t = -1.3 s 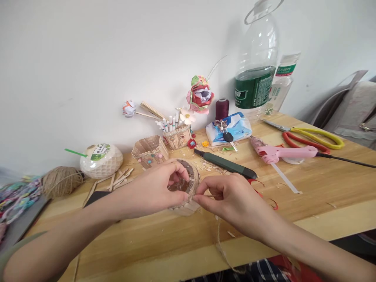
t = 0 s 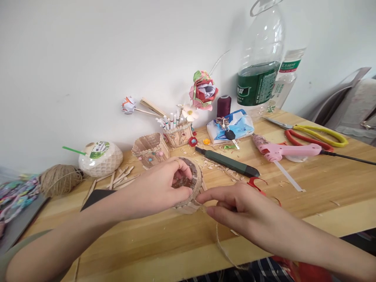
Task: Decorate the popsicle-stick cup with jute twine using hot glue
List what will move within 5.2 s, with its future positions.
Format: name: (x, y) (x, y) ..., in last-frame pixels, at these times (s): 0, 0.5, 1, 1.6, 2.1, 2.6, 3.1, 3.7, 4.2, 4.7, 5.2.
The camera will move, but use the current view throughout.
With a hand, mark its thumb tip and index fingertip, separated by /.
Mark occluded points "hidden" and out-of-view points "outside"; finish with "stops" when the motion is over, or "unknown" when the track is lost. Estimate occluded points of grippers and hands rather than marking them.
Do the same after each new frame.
jute twine strand: (217, 232) (222, 245) (202, 206) (229, 226) (245, 225) (249, 225) (249, 223) (249, 223) (247, 222) (248, 221) (249, 225)
left hand: (188, 189)/(188, 182) (195, 194)/(188, 183) (190, 197)/(187, 182) (189, 196)/(189, 182) (190, 195)/(188, 189) (188, 196)/(188, 190) (188, 196)/(190, 191) (188, 197)/(189, 190) (190, 195)/(189, 188) (186, 192)/(186, 188) (186, 194)/(187, 188)
right hand: (207, 207)/(198, 217) (217, 216)/(192, 205) (216, 225)/(196, 211) (205, 190)/(206, 194) (203, 186)/(202, 186) (203, 187)/(202, 187) (203, 184)/(202, 185) (204, 181)/(203, 186) (203, 183)/(201, 185) (200, 182)/(202, 185) (200, 182)/(200, 184)

